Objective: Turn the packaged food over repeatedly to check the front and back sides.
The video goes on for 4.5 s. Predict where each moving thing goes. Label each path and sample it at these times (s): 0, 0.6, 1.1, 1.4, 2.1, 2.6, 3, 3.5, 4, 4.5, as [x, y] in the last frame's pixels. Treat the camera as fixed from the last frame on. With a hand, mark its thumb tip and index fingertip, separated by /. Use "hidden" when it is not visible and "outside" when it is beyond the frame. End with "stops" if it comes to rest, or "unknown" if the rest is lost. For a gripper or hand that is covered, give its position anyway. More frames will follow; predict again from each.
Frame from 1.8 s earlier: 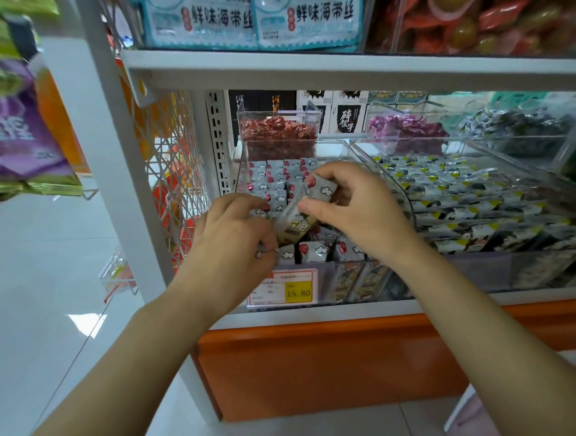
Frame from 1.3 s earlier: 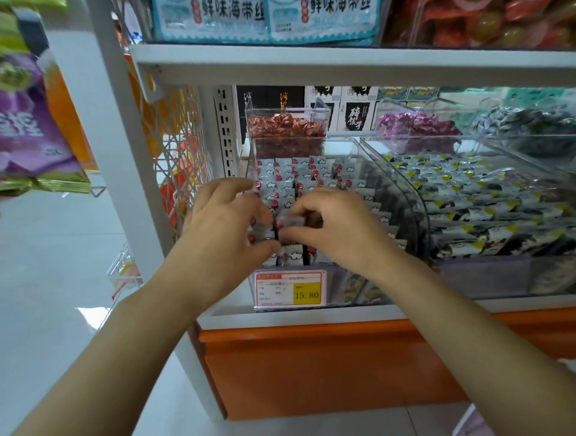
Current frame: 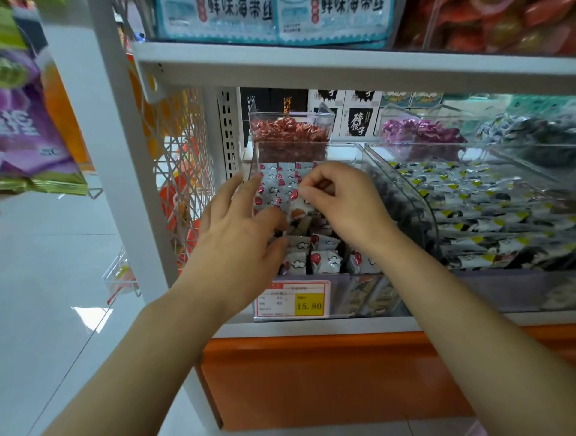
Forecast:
small silver and yellow cartoon snack packet: [301, 209] [329, 201] [330, 197] [330, 195] [336, 209] [347, 222] [335, 234] [329, 198] [368, 191] [358, 199]
left hand: [283, 234]/[286, 219] [281, 206]/[279, 202] [281, 188]/[280, 199] [275, 203]/[280, 183] [301, 208]/[306, 179] [324, 222]/[333, 191] [308, 204]/[303, 224] [303, 199]/[301, 184] [305, 228]/[311, 207] [311, 246]/[299, 226]
right hand: [297, 186]/[297, 190] [374, 177]/[370, 180] [383, 220]/[368, 193] [378, 217]/[378, 194] [374, 203]/[365, 192] [377, 198]/[376, 213] [359, 207]/[355, 218] [357, 211]/[360, 174] [390, 187]/[395, 185] [376, 189]/[380, 186]

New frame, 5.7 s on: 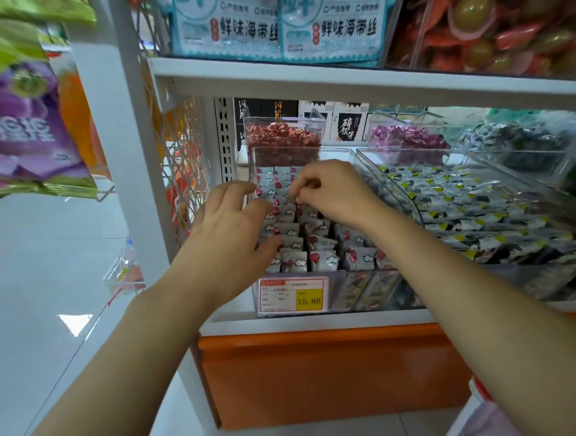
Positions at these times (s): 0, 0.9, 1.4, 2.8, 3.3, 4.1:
small silver and yellow cartoon snack packet: hidden [340, 209] [343, 204] [354, 230] [341, 245] [335, 222]
left hand: [278, 230]/[272, 195] [304, 209]/[300, 186] [295, 203]/[302, 204] [328, 230]/[332, 208] [320, 219]/[323, 234] [307, 210]/[315, 199]
right hand: [297, 189]/[284, 192] [381, 199]/[382, 201] [391, 203]/[383, 205] [374, 207]/[378, 227] [360, 217]/[361, 229] [385, 205]/[357, 208]

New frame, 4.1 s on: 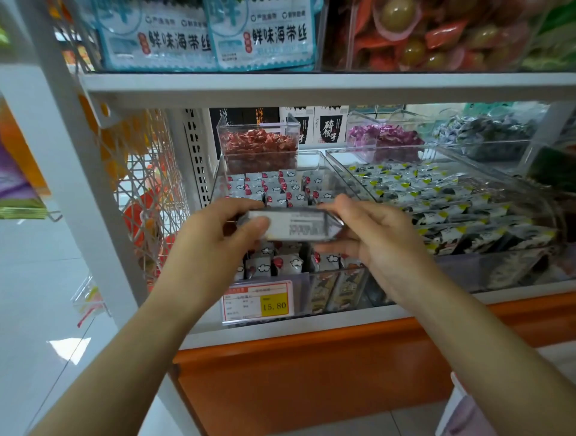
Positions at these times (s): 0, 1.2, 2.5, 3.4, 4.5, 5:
small silver and yellow cartoon snack packet: [291, 225] [265, 207] hidden hidden hidden hidden
small silver and yellow cartoon snack packet: hidden hidden hidden [255, 193] [306, 199] [297, 200]
left hand: [262, 215]/[271, 204] [263, 250]/[269, 231] [255, 226]/[244, 198] [257, 232]/[246, 205] [260, 200]/[266, 204] [242, 189]/[263, 192]
right hand: [335, 205]/[313, 210] [265, 203]/[266, 175] [247, 198]/[248, 201] [252, 168]/[249, 171] [353, 179]/[355, 194] [348, 183]/[348, 192]

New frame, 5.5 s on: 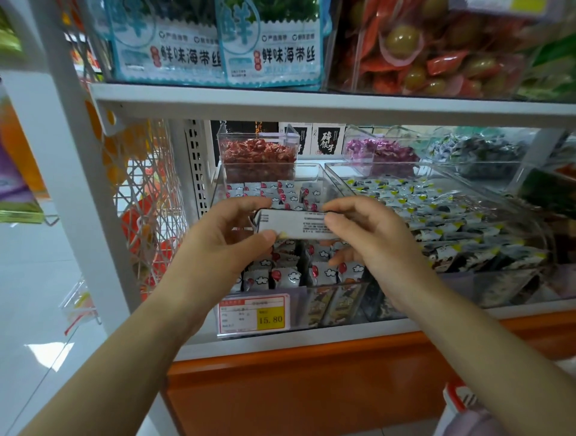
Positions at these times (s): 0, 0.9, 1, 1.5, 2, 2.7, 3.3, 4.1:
small silver and yellow cartoon snack packet: [298, 224] [303, 254] [303, 253] [295, 222] [312, 192] [253, 217] hidden hidden
small silver and yellow cartoon snack packet: hidden hidden hidden hidden hidden hidden [251, 196] [305, 227]
left hand: [272, 231]/[274, 195] [283, 231]/[279, 249] [279, 231]/[278, 251] [283, 234]/[276, 209] [257, 221]/[248, 192] [259, 240]/[246, 216] [258, 246]/[245, 222] [260, 228]/[274, 229]
right hand: [326, 217]/[321, 209] [318, 220]/[322, 235] [319, 220]/[320, 235] [319, 221]/[314, 193] [319, 183]/[321, 178] [250, 209]/[253, 220] [243, 188]/[247, 190] [348, 213]/[340, 217]

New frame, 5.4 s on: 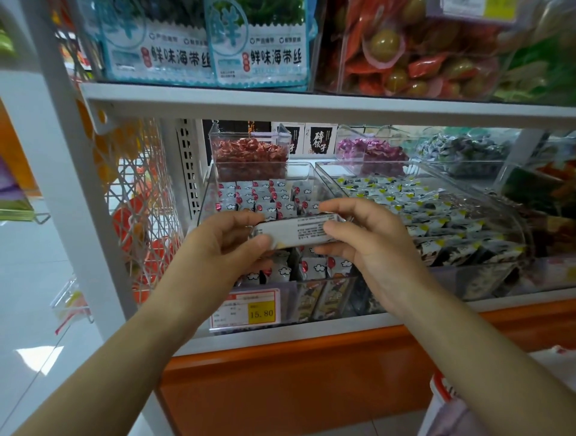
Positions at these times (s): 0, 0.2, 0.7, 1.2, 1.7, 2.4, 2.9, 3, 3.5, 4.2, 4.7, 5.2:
small silver and yellow cartoon snack packet: [295, 231] [298, 236] [298, 252] [295, 241] [293, 247] [292, 188] [247, 194] hidden hidden hidden hidden hidden
left hand: [269, 235]/[271, 212] [272, 241]/[274, 211] [276, 242]/[270, 247] [276, 243]/[274, 227] [265, 238]/[272, 218] [239, 204]/[227, 176] [245, 228]/[230, 198] [244, 229]/[230, 196] [246, 230]/[232, 207] [258, 218]/[247, 189] [263, 228]/[261, 225] [237, 218]/[243, 218]
right hand: [320, 222]/[316, 210] [319, 217]/[317, 219] [314, 216]/[312, 228] [317, 211]/[312, 222] [316, 227]/[318, 233] [308, 178]/[316, 174] [235, 194]/[243, 189] [235, 202]/[241, 208] [238, 201]/[241, 197] [327, 196]/[325, 200] [345, 210]/[341, 212] [336, 217]/[328, 203]

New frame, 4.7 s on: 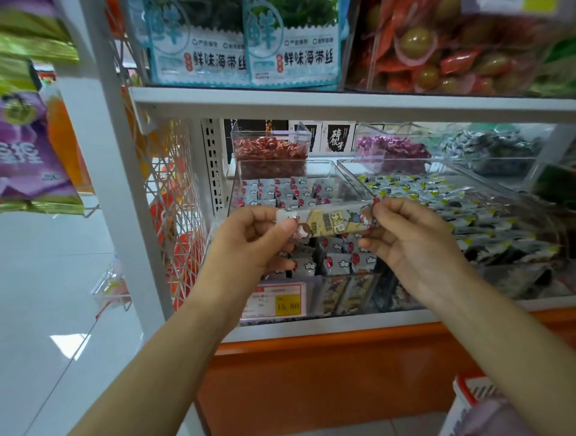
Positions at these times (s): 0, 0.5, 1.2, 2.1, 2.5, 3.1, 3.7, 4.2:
small silver and yellow cartoon snack packet: [327, 220] [314, 214] [319, 214] [320, 219] [319, 226] [325, 238] [318, 187] [269, 182]
left hand: [292, 224]/[289, 221] [266, 213]/[272, 214] [281, 208]/[293, 228] [284, 216]/[297, 216] [290, 222]/[296, 207] [294, 222]/[303, 234] [262, 194]/[245, 165] [261, 218]/[249, 192]
right hand: [371, 207]/[368, 208] [364, 214]/[355, 200] [354, 208]/[352, 214] [364, 212]/[353, 198] [349, 217]/[349, 196] [342, 213]/[343, 226] [330, 178]/[334, 170] [264, 172]/[271, 163]

